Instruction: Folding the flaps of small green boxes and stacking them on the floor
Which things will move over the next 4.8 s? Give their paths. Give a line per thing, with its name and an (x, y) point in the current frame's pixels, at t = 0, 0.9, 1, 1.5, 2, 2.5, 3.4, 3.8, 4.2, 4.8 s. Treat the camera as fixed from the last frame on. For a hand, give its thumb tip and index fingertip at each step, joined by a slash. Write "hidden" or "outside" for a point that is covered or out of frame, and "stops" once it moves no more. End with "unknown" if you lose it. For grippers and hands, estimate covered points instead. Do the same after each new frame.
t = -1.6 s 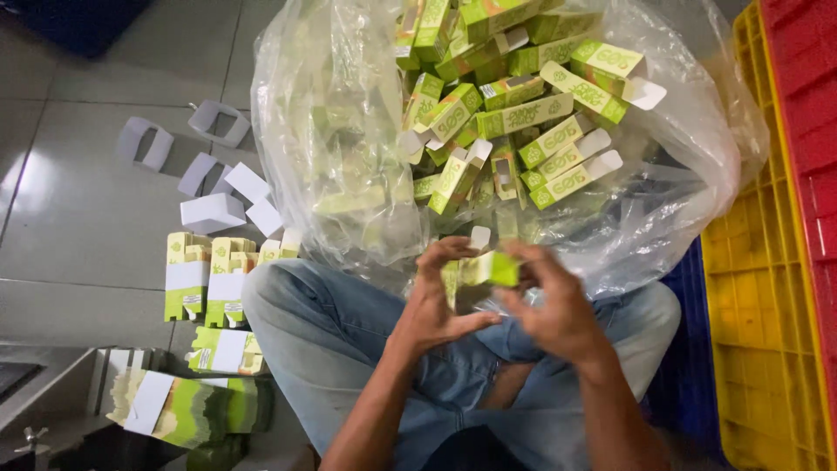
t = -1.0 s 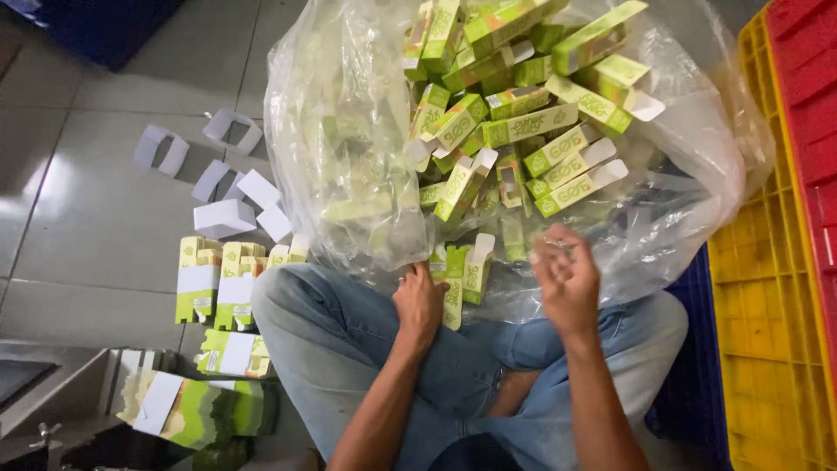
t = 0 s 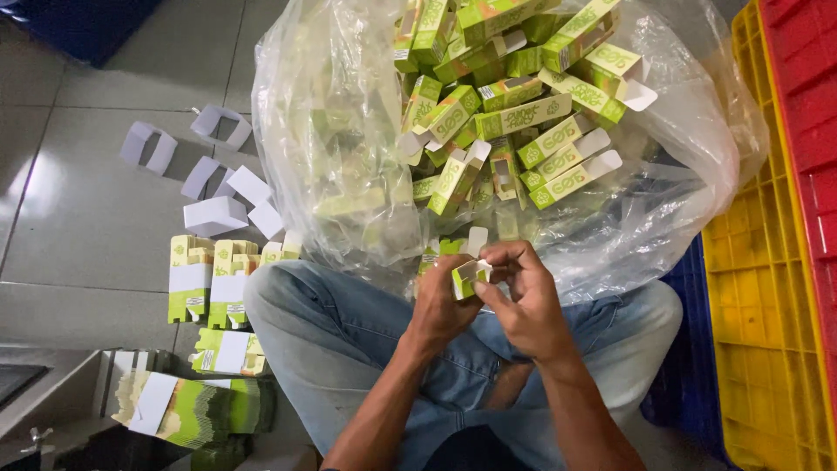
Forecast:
small green box: (471, 279) (481, 292) (485, 296) (481, 294) (521, 271) (617, 30) stops
small green box: hidden hidden hidden hidden (449, 286) (443, 282) (477, 272) (481, 277) (493, 290) (494, 295)
left hand: (481, 288)/(470, 260) (491, 303)/(471, 282) (488, 301)/(474, 280) (493, 305)/(472, 280) (467, 280)/(436, 253) (446, 286)/(420, 273) (482, 286)/(476, 254) (502, 285)/(470, 271) (504, 297)/(484, 279) (507, 310)/(488, 278)
right hand: (472, 284)/(487, 262) (487, 302)/(496, 277) (486, 296)/(493, 279) (487, 293)/(481, 285) (537, 286)/(542, 244) (531, 250)/(552, 213) (481, 278)/(487, 265) (490, 281)/(492, 271) (495, 293)/(503, 275) (499, 293)/(500, 283)

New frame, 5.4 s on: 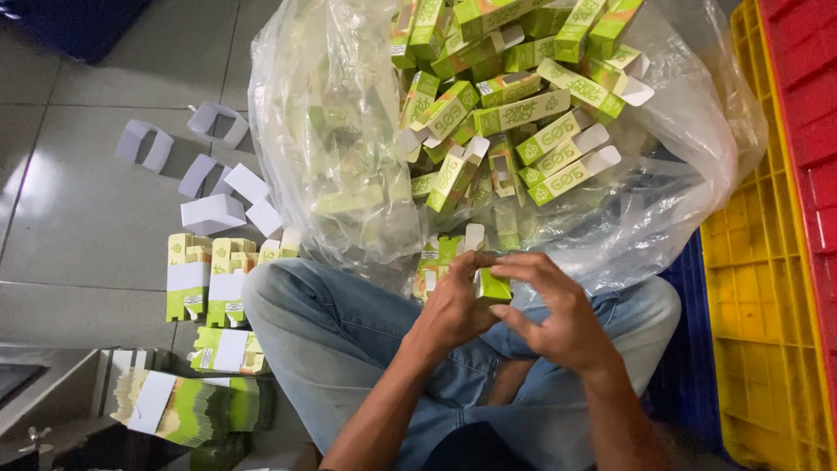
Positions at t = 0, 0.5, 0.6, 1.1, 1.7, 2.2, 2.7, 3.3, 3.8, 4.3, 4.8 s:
small green box: (492, 285) (474, 300) (459, 306) (459, 299) (570, 106) outside stops
small green box: (473, 239) (473, 239) (473, 239) (469, 260) (574, 121) outside outside outside outside outside hidden
stack of flat green cartons: (437, 263) (437, 263) (437, 263) (437, 263) (434, 278) (432, 268) (487, 274) (575, 336) (790, 319) (641, 338) (628, 371)
clear plastic bag of boxes: (504, 141) (504, 141) (504, 141) (504, 141) (504, 141) (504, 141) (504, 141) (508, 136) (522, 159) (514, 172) (514, 172)
left hand: (502, 300)/(483, 262) (442, 280)/(432, 269) (436, 275)/(427, 266) (442, 280)/(427, 267) (434, 263)/(417, 271) (449, 279)/(416, 264) (442, 270)/(429, 272) (442, 268)/(442, 278) (372, 275)/(354, 256) (492, 355)/(477, 326) (513, 355)/(501, 325)
right hand: (491, 307)/(488, 270) (479, 307)/(484, 252) (473, 309)/(483, 271) (462, 312)/(477, 241) (610, 145)/(618, 135) (480, 231)/(481, 225) (483, 256)/(489, 262) (567, 310)/(549, 292) (729, 303)/(720, 265) (600, 335)/(590, 308) (611, 368)/(641, 361)

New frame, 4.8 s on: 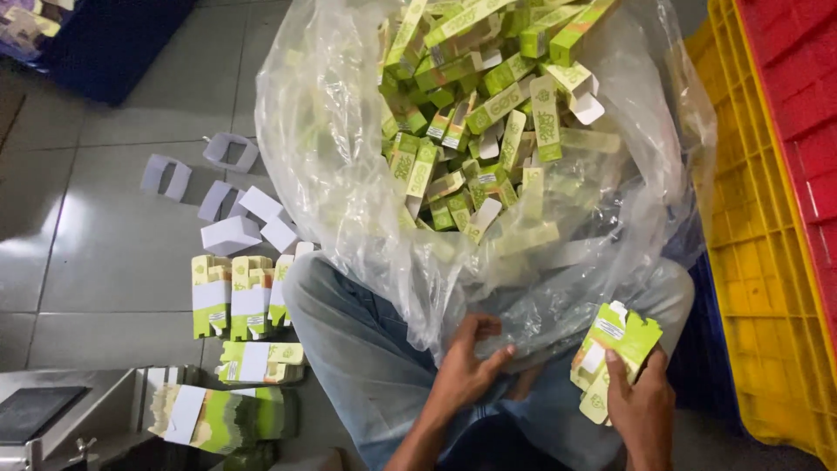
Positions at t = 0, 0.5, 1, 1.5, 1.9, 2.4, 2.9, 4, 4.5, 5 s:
stack of flat green cartons: (615, 360) (640, 354) (647, 359) stops
small green box: hidden (641, 353) (661, 369) (508, 320) (494, 335) (490, 327) (493, 348) (497, 350) (498, 350) (492, 343)
left hand: (509, 352)/(497, 324) (505, 349)/(497, 326) (512, 365)/(505, 333) (521, 349)/(507, 311) (500, 345)/(487, 329) (512, 361)/(483, 312) (504, 375)/(485, 339) (513, 372)/(501, 330) (503, 377)/(500, 327) (502, 374)/(490, 318)
right hand: (612, 359)/(642, 350) (649, 354)/(684, 342) (691, 361)/(693, 359) (530, 354)/(535, 327) (505, 357)/(497, 327) (500, 353)/(504, 333) (503, 353)/(510, 315) (515, 370)/(508, 348) (514, 364)/(507, 351) (515, 381)/(492, 355)

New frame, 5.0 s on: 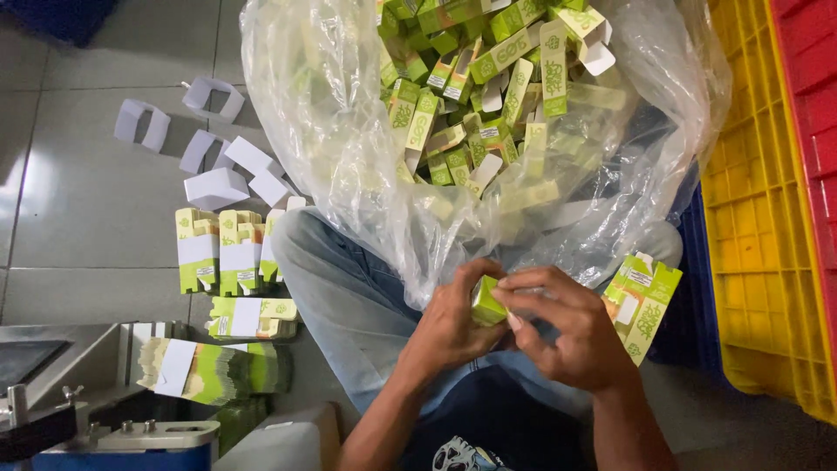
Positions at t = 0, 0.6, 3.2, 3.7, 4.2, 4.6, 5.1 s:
small green box: (489, 302) (405, 188) (447, 85) stops
small green box: hidden hidden hidden hidden hidden (649, 316) (676, 340)
left hand: (504, 323)/(494, 267) (408, 153)/(393, 143) outside unknown
right hand: (518, 327)/(496, 301) (798, 437)/outside unknown

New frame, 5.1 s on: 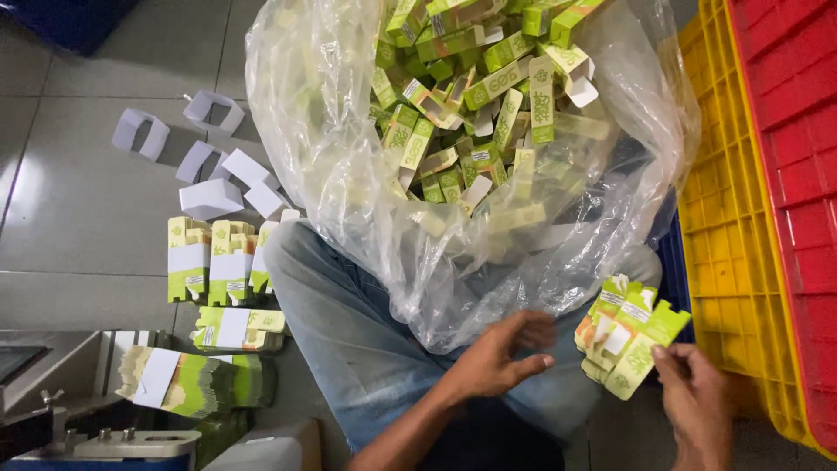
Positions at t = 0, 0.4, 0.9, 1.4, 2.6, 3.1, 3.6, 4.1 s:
small green box: (642, 348) (528, 318) (502, 324) (504, 337) (494, 326) (434, 108) (421, 114) (421, 114)
small green box: hidden hidden hidden hidden hidden hidden (622, 339) (499, 322)
left hand: (548, 365)/(551, 322) (543, 350)/(526, 295) (508, 346)/(499, 307) (522, 360)/(509, 327) (500, 351)/(487, 296) (460, 321)/(424, 282) (512, 342)/(496, 311) (517, 345)/(494, 294)
right hand: (659, 355)/(658, 356) (531, 356)/(538, 339) (517, 333)/(528, 312) (521, 344)/(522, 343) (497, 358)/(500, 311) (551, 272)/(567, 246) (637, 332)/(650, 339) (508, 356)/(510, 330)

